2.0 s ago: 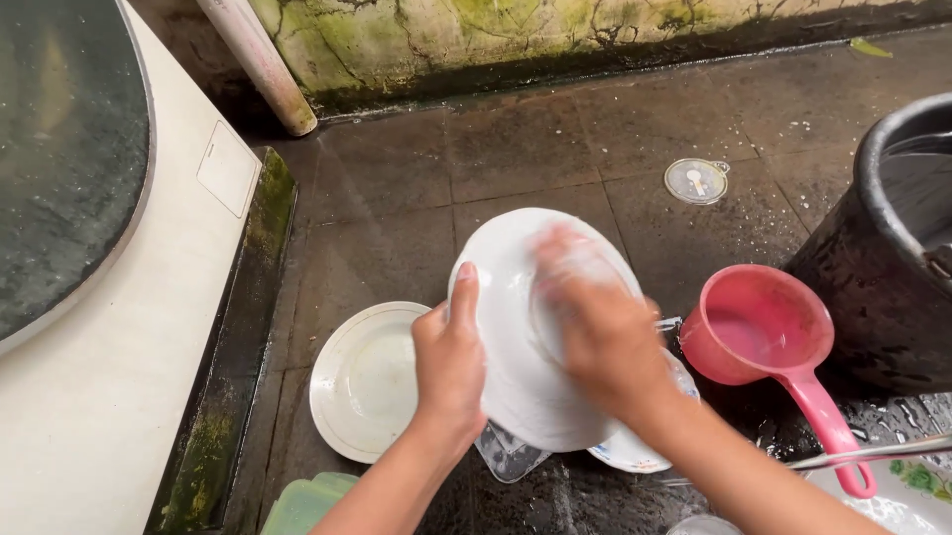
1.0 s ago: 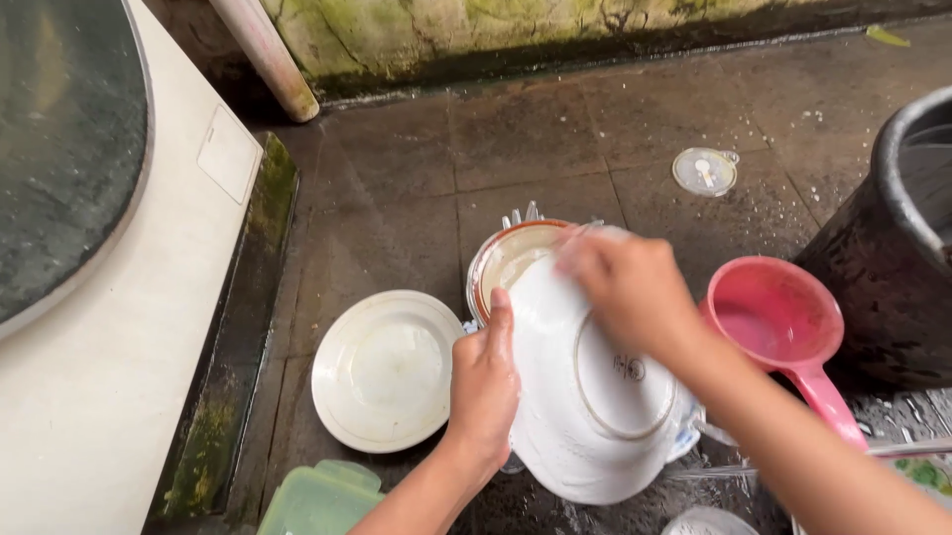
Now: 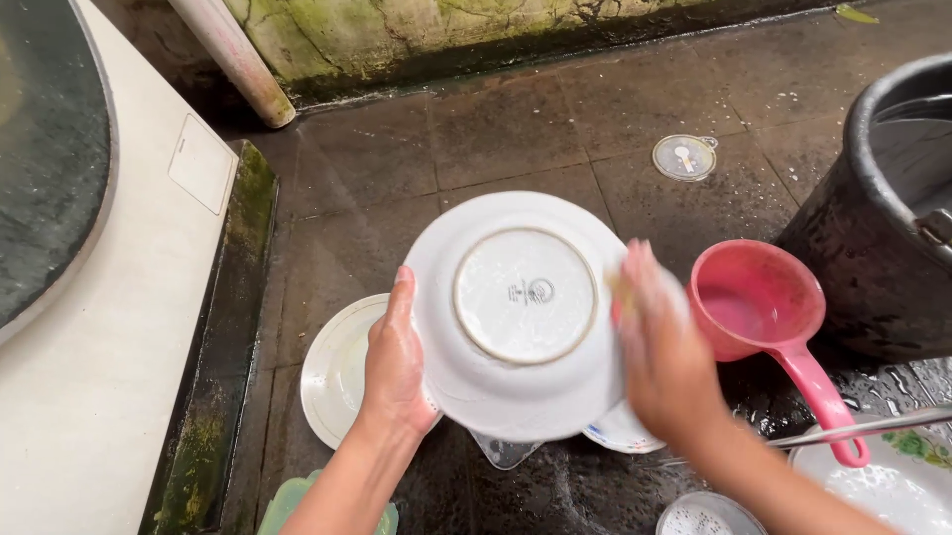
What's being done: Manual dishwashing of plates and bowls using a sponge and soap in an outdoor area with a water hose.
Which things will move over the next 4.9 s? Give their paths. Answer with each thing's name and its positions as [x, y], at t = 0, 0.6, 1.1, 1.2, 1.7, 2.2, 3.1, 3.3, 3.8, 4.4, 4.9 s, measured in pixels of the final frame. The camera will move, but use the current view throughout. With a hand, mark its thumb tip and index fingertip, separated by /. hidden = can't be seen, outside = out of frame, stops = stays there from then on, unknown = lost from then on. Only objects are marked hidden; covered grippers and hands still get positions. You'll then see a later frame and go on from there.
white plate with green floral pattern: [518, 315] [534, 385] outside outside outside [919, 530] [899, 517] [891, 516] [895, 520] [901, 527] [903, 528]
pink and yellow sponge: [622, 294] [641, 384] hidden hidden hidden outside outside outside hidden hidden outside
round clear plastic tub: [708, 517] [708, 517] [708, 517] [708, 517] [708, 517] [708, 517] [708, 517] [708, 517] [708, 517] [708, 517] outside
left hand: [408, 273]/[448, 274] [440, 318]/[473, 328] outside outside [850, 512]/[801, 453] [816, 490]/[780, 473] [818, 490]/[775, 465] [822, 492]/[772, 461] [834, 504]/[783, 467] [824, 510]/[776, 473] [687, 504]/[690, 510]
right hand: [618, 321]/[623, 267] [630, 433]/[609, 381] outside outside outside outside outside outside outside outside outside

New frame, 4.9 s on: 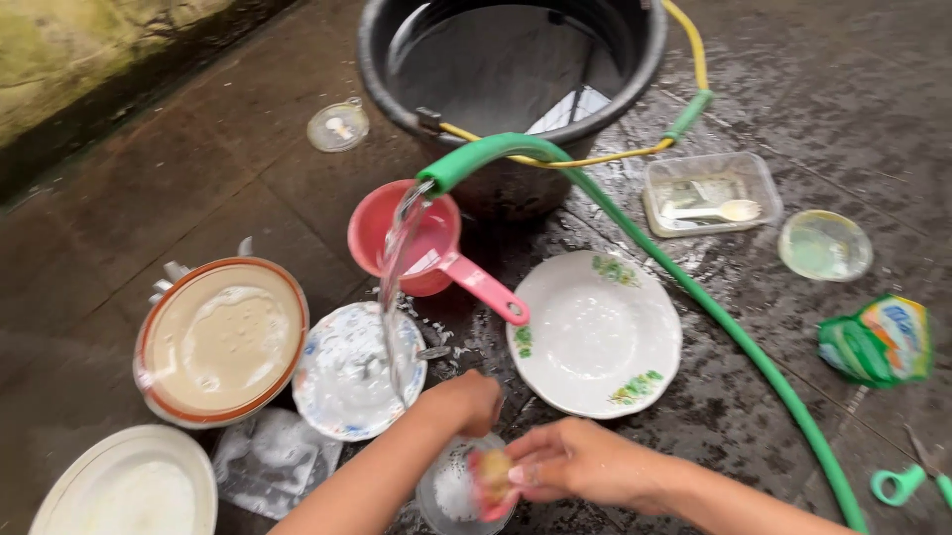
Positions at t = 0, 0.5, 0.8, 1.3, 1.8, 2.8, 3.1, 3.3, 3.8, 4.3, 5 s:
pink and yellow sponge: [492, 479] [569, 461] [622, 372] [606, 324] [608, 317] [605, 344] [569, 366] [535, 414] [427, 447] [487, 451] [495, 460]
round clear plastic tub: [466, 484] [580, 475] [641, 375] [622, 320] [625, 311] [618, 335] [578, 359] [546, 415] [437, 441] [487, 436] [481, 451]
green dish soap pouch: [876, 342] [876, 342] [868, 323] [762, 334] [753, 340] [844, 318] [811, 337] [811, 337] hidden hidden hidden
left hand: [474, 421]/[486, 421] [557, 407]/[567, 408] [580, 353]/[597, 341] [571, 324]/[577, 304] [577, 318]/[581, 295] [569, 343]/[573, 322] [532, 371]/[533, 349] [503, 435]/[505, 408] [401, 484]/[397, 449] [453, 471]/[444, 432] [362, 452]/[368, 451]
right hand: [513, 471]/[502, 464] [850, 367]/[899, 401] [908, 309]/[896, 328] [809, 306]/[775, 293] [800, 315]/[769, 295] [883, 313]/[878, 314] [850, 295]/[867, 280] [583, 393]/[575, 379] [474, 420]/[450, 411] [509, 424]/[468, 430] [524, 435]/[484, 446]

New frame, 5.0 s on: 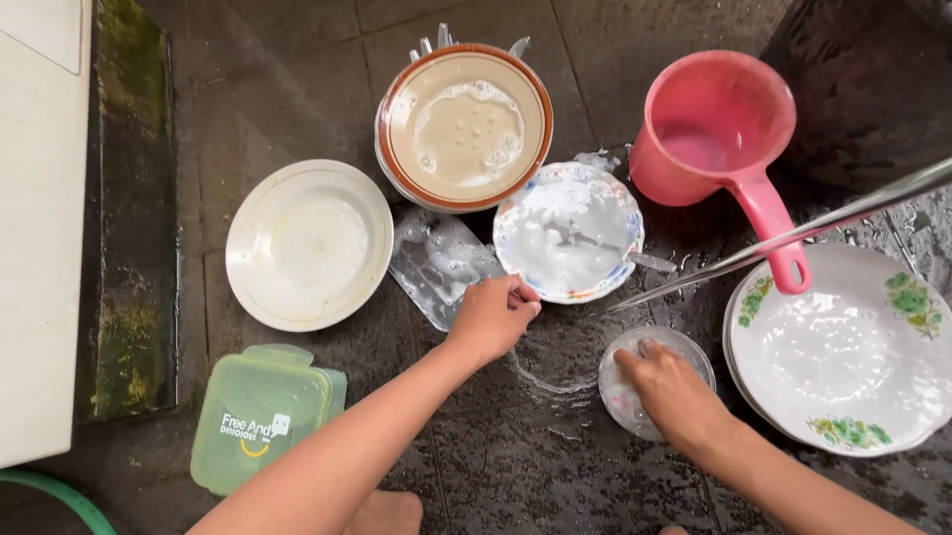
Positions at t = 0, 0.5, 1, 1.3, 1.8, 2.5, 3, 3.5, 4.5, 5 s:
pink and yellow sponge: [628, 389] [613, 384] [610, 377] [615, 370] [618, 360] [606, 376] [619, 367] hidden hidden hidden
left hand: [536, 306]/[537, 308] [529, 310]/[533, 314] [532, 311]/[537, 315] [524, 309]/[529, 316] [527, 306]/[532, 314] [529, 300]/[530, 310] [518, 301]/[522, 309] [446, 253]/[450, 246] [433, 165]/[382, 182] [417, 153]/[387, 153]
right hand: [673, 388]/[625, 372] [657, 389]/[632, 387] [602, 396]/[619, 347] [654, 383]/[599, 357] [667, 391]/[613, 352] [623, 385]/[612, 350] [631, 383]/[607, 354] [647, 378]/[615, 363] [641, 385]/[628, 381] [655, 392]/[644, 384]

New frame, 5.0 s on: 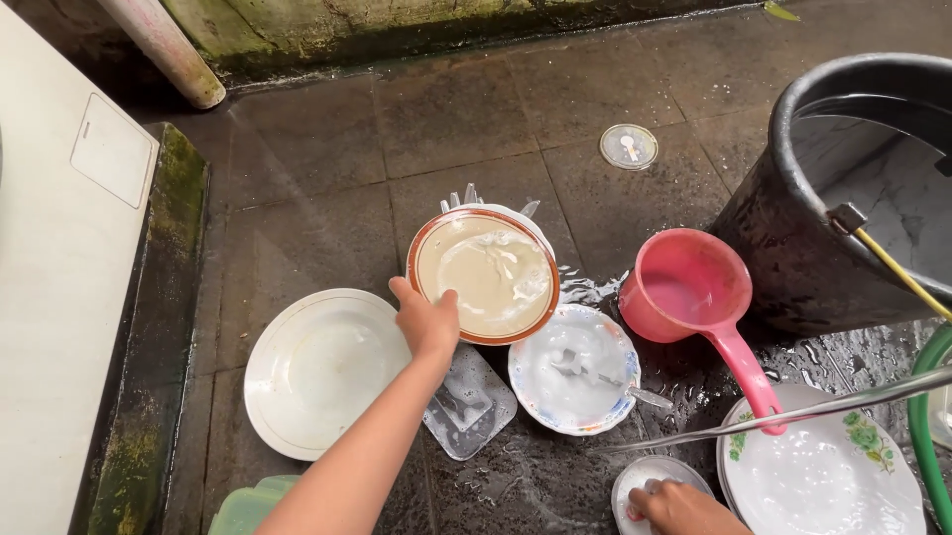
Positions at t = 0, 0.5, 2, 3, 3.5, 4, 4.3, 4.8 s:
pink and yellow sponge: hidden [637, 499] [438, 327] [446, 244] [413, 290] [474, 252] [488, 249] [529, 272]
beige plate with brown rim: [483, 275] [517, 245] [440, 301] [467, 328] [474, 334] stops
left hand: [443, 293]/[416, 290] [484, 297]/[482, 272] [338, 294]/[350, 282] [359, 310]/[386, 299] [371, 312]/[406, 309] [386, 311]/[401, 303] [388, 306]/[407, 296] [374, 311]/[401, 303]
right hand: [656, 520]/[645, 511] [655, 519]/[650, 488] [444, 357]/[458, 300] [452, 258]/[450, 240] [419, 311]/[414, 290] [485, 274]/[483, 266] [501, 271]/[499, 263] [534, 290]/[538, 268]

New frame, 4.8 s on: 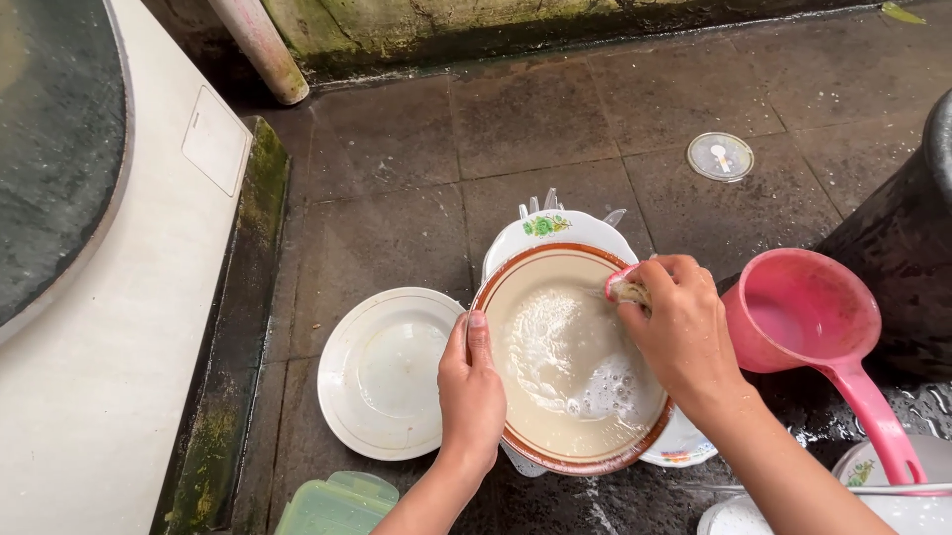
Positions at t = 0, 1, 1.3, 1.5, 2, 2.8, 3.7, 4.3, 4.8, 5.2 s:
pink and yellow sponge: [628, 287] [707, 288] [548, 346] [573, 315] [522, 286] [507, 311] [542, 298] [516, 289] [531, 331] [522, 351]
beige plate with brown rim: [573, 357] [725, 412] [579, 325] [566, 342] [567, 286] [568, 302] [569, 337] [560, 310] [567, 319] [549, 295]
left hand: [473, 316]/[494, 310] [590, 364]/[620, 363] [494, 302]/[509, 297] [488, 312]/[499, 306] [496, 259]/[492, 253] [475, 269]/[479, 261] [493, 277]/[494, 275] [466, 265]/[469, 264] [480, 277]/[484, 272] [471, 270]/[475, 260]
right hand: [632, 306]/[638, 283] [680, 288]/[706, 295] [565, 393]/[548, 335] [604, 344]/[579, 320] [547, 330]/[510, 296] [540, 351]/[505, 345] [561, 326]/[547, 314] [536, 329]/[523, 315] [541, 359]/[524, 344] [530, 388]/[506, 348]

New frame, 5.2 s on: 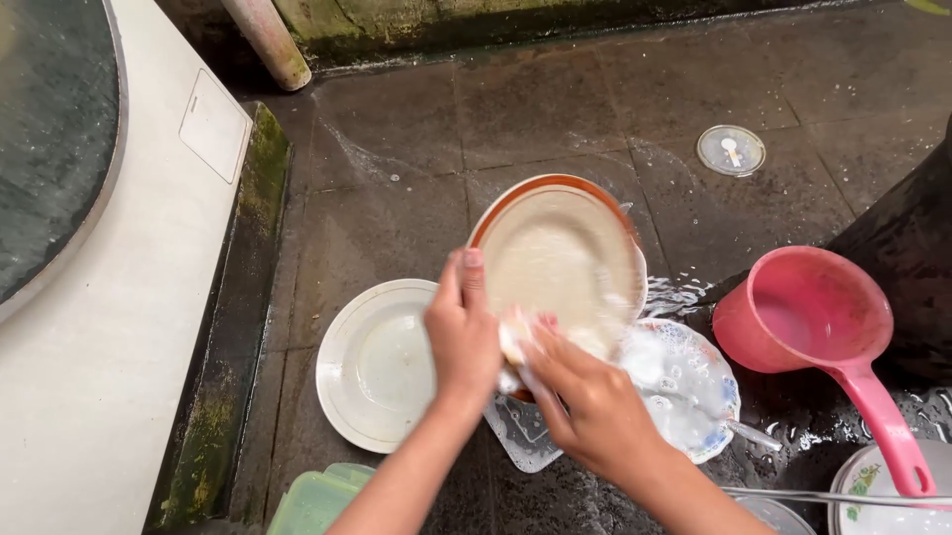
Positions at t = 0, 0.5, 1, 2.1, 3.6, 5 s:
pink and yellow sponge: [524, 342] [566, 321] [627, 217] [571, 221] [539, 253] [554, 327]
beige plate with brown rim: [553, 285] [546, 291] [604, 325] [620, 323] [597, 282] [567, 299]
left hand: [473, 258]/[477, 248] [480, 255]/[485, 249] [530, 265]/[540, 266] [516, 249]/[527, 250] [502, 228]/[525, 232] [478, 248]/[500, 246]
right hand: [531, 379]/[508, 338] [571, 356]/[549, 339] [609, 247]/[608, 214] [589, 261]/[568, 243] [587, 336]/[521, 273] [602, 389]/[545, 345]

